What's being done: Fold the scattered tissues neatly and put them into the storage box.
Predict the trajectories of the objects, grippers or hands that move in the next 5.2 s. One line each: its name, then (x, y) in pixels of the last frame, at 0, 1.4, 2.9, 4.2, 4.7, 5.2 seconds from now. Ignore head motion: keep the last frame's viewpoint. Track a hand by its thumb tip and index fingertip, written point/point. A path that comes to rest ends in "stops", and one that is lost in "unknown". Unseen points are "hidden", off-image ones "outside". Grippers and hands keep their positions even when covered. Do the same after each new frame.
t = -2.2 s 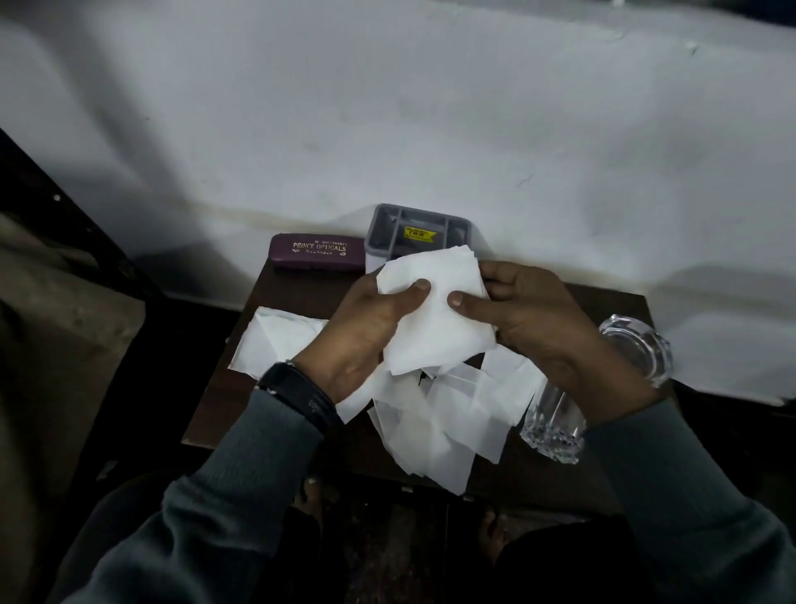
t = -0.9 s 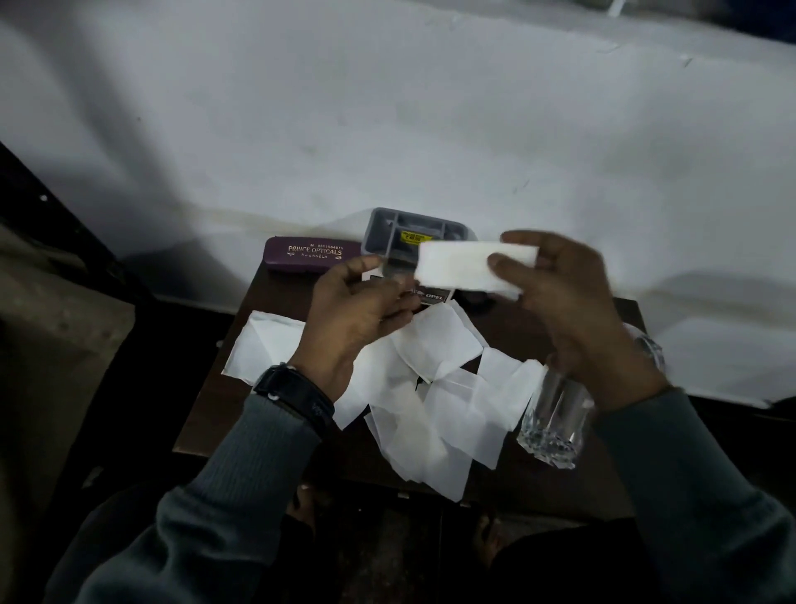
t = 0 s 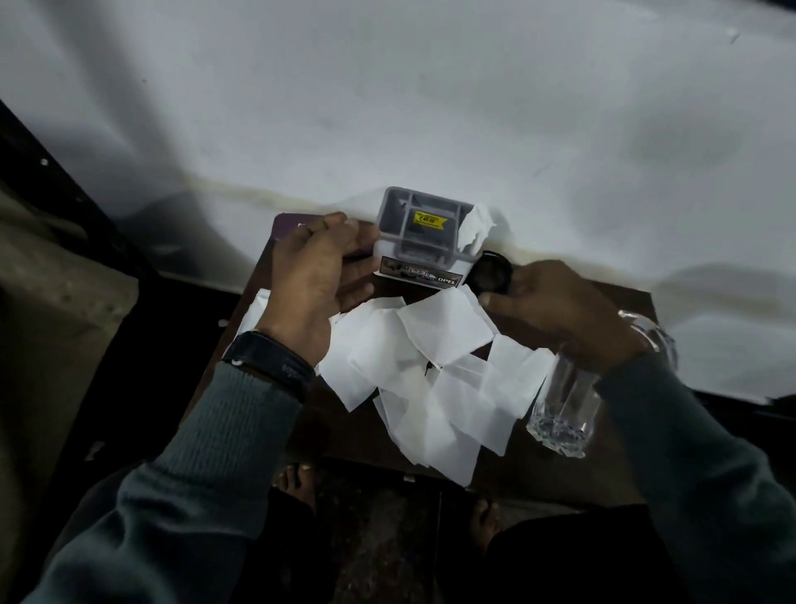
white tissue stack: (446, 325) (448, 319) (392, 268) (366, 247) (389, 269) (399, 273)
white tissue: (475, 402) (475, 402) (477, 322) hidden hidden hidden
white tissue: (388, 349) (388, 349) (388, 349) (384, 341) (515, 239) (413, 274)
left hand: (356, 222)/(354, 217) (451, 316)/(442, 264) (393, 247)/(390, 237) (362, 238)/(348, 221) (387, 257)/(380, 240) (377, 236)/(411, 250)
right hand: (479, 297)/(516, 306) (467, 303)/(460, 265) (496, 312)/(475, 297) (417, 359)/(405, 353) (542, 239)/(540, 241) (423, 302)/(416, 287)

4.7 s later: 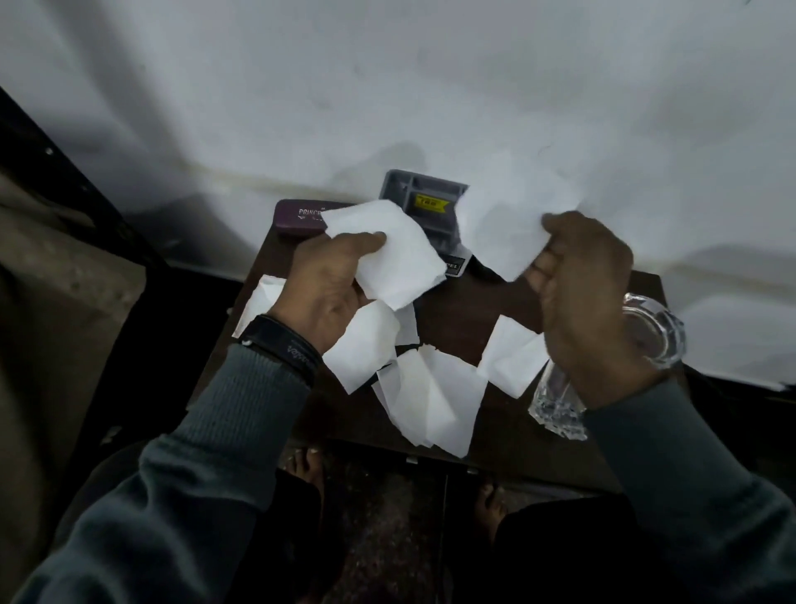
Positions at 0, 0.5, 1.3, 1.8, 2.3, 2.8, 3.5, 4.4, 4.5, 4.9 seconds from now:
white tissue stack: (388, 253) (399, 257) (431, 286) (434, 281) (434, 287) (431, 275) (427, 267) (400, 256) stops
white tissue: (512, 218) (411, 257) hidden hidden hidden hidden hidden hidden hidden hidden
white tissue: (514, 356) (514, 356) (514, 356) (514, 356) (514, 356) (514, 356) (514, 356) (471, 328) (472, 326) (470, 313)
left hand: (385, 240)/(378, 223) (374, 219)/(410, 233) (442, 271)/(441, 253) (448, 278)/(408, 240) (443, 287)/(413, 248) (427, 267)/(416, 239) (443, 267)/(446, 255) (406, 249)/(407, 236) (403, 248)/(405, 236) (402, 247)/(401, 236)
right hand: (542, 218)/(539, 221) (421, 284)/(414, 269) (454, 239)/(443, 227) (456, 254)/(474, 222) (454, 252)/(474, 221) (468, 264)/(461, 234) (453, 258)/(449, 220) (464, 336)/(470, 302) (467, 334)/(474, 297) (476, 338)/(478, 322)

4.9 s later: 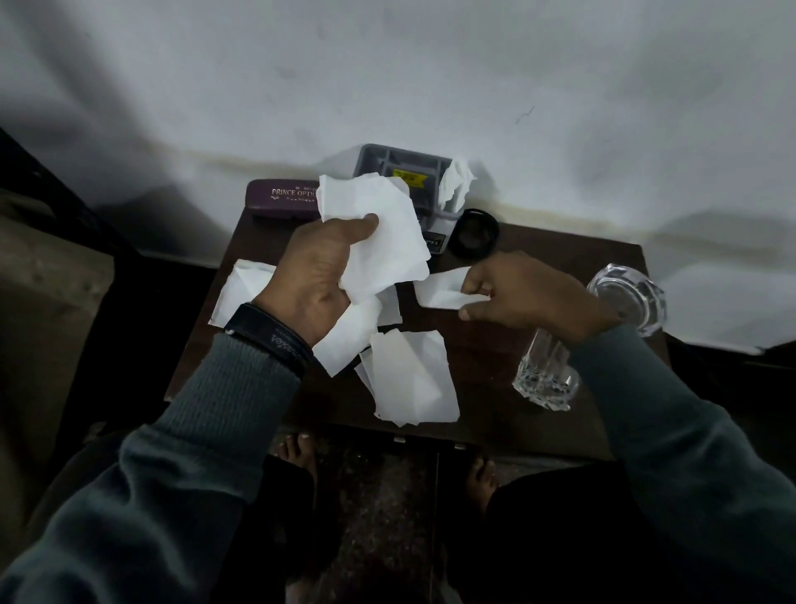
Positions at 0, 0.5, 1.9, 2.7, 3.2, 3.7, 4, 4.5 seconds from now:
white tissue stack: (376, 234) (366, 237) (429, 244) (424, 274) (437, 230) (443, 259) (446, 276) (433, 258)
white tissue: (450, 289) (445, 191) hidden hidden hidden hidden hidden hidden
left hand: (379, 224)/(378, 212) (385, 245)/(403, 237) (423, 252)/(416, 211) (412, 248)/(388, 200) (422, 223)/(417, 209) (425, 263)/(410, 218) (436, 270)/(423, 228) (403, 256)/(396, 196)
right hand: (460, 315)/(461, 299) (467, 210)/(444, 180) (454, 243)/(449, 224) (451, 256)/(431, 246) (459, 227)/(453, 210) (476, 201)/(453, 218) (461, 208)/(438, 236) (459, 256)/(449, 220)

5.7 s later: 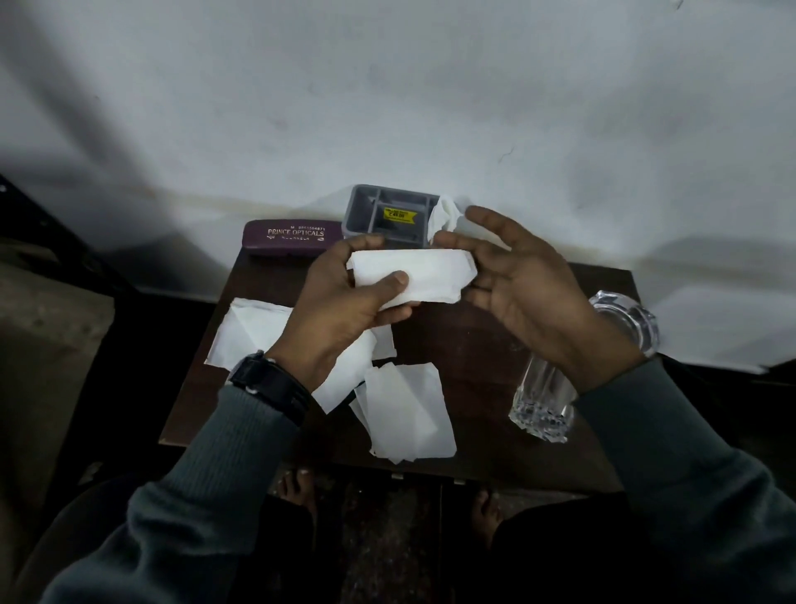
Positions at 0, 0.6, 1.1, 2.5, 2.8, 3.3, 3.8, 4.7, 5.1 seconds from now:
white tissue stack: (413, 276) (421, 269) (430, 152) (396, 173) (399, 166) (403, 169) (401, 187) stops
white tissue stack: (405, 411) (405, 411) (405, 411) (405, 411) (405, 411) (405, 411) (405, 411) (382, 408) (415, 387)
left hand: (403, 280)/(388, 247) (424, 283)/(399, 240) (354, 239)/(322, 222) (355, 242)/(351, 237) (347, 239)/(346, 235) (350, 241)/(345, 235) (344, 240)/(342, 237) (356, 311)/(339, 289) (358, 310)/(344, 291)
right hand: (468, 248)/(461, 215) (435, 269)/(431, 230) (435, 136)/(432, 94) (398, 188)/(396, 175) (395, 173)/(398, 160) (405, 169)/(401, 154) (396, 195)/(387, 164) (351, 406)/(377, 361) (395, 359)/(400, 330)

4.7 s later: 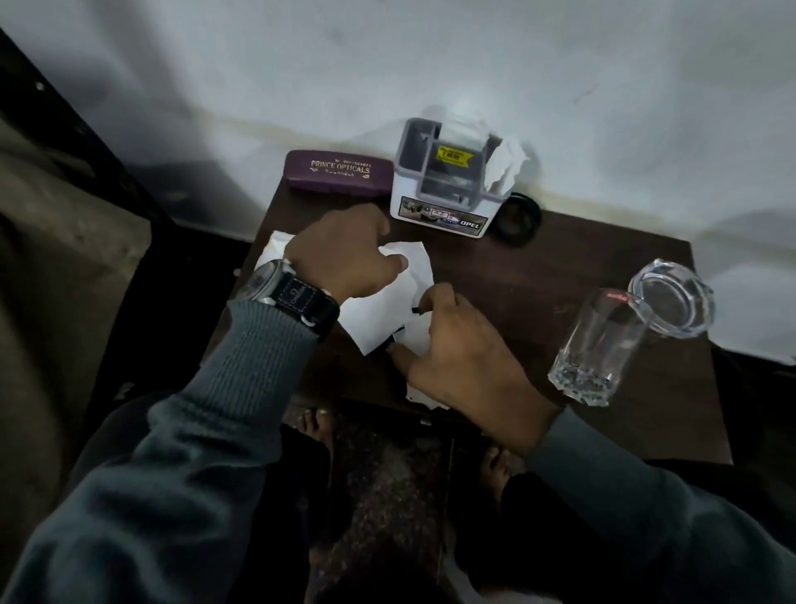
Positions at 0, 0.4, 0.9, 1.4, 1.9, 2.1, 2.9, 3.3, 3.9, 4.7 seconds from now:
white tissue stack: (419, 355) (455, 338) (481, 235) (479, 246) (473, 238) (477, 239) (484, 227) (447, 196) (438, 207) (467, 201)
white tissue: hidden hidden hidden hidden hidden hidden hidden (499, 233) (539, 181) hidden
left hand: (406, 253)/(387, 229) (408, 252)/(392, 232) (460, 183)/(470, 205) (455, 205)/(458, 203) (449, 220)/(454, 210) (441, 226)/(453, 221) (492, 227)/(483, 198) (429, 185)/(450, 179) (420, 197)/(429, 174) (450, 202)/(452, 189)
right hand: (392, 349)/(420, 307) (439, 307)/(447, 277) (509, 222)/(506, 190) (482, 226)/(491, 205) (495, 225)/(487, 205) (493, 221)/(494, 195) (491, 215)/(526, 193) (530, 195)/(548, 182) (543, 189)/(551, 149) (502, 198)/(529, 164)

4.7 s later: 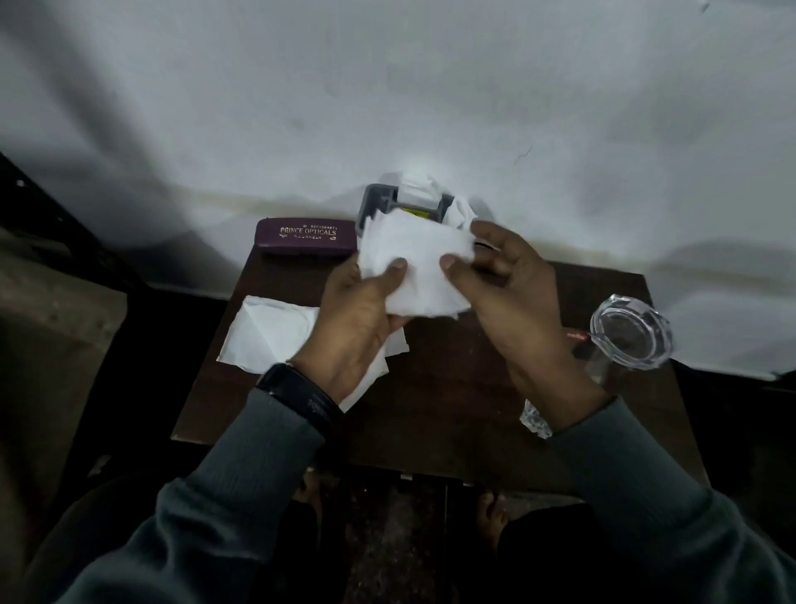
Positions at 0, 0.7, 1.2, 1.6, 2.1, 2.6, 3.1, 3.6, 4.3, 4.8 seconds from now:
white tissue stack: (417, 263) (296, 221) (364, 260) (380, 262) (381, 260) (342, 241) (295, 225) (321, 239) (340, 251) (373, 273)
white tissue: (366, 380) (338, 359) (420, 236) (378, 261) (379, 259) hidden hidden hidden hidden hidden
white tissue: (397, 342) (397, 342) (397, 342) (397, 342) (397, 342) (397, 342) (359, 342) (423, 290) (440, 282) (406, 242)
left hand: (404, 264)/(407, 250) (273, 223)/(287, 208) (343, 258)/(355, 245) (356, 263)/(382, 255) (356, 256)/(377, 247) (324, 243)/(334, 234) (288, 226)/(293, 216) (307, 238)/(309, 222) (330, 247)/(335, 228) (363, 254)/(392, 249)
right hand: (451, 257)/(473, 225) (353, 334)/(356, 311) (426, 248)/(439, 209) (418, 305)/(393, 245) (427, 263)/(418, 233) (413, 274)/(402, 245) (365, 341)/(374, 332) (455, 261)/(439, 274) (483, 239)/(466, 244) (469, 221)/(433, 216)

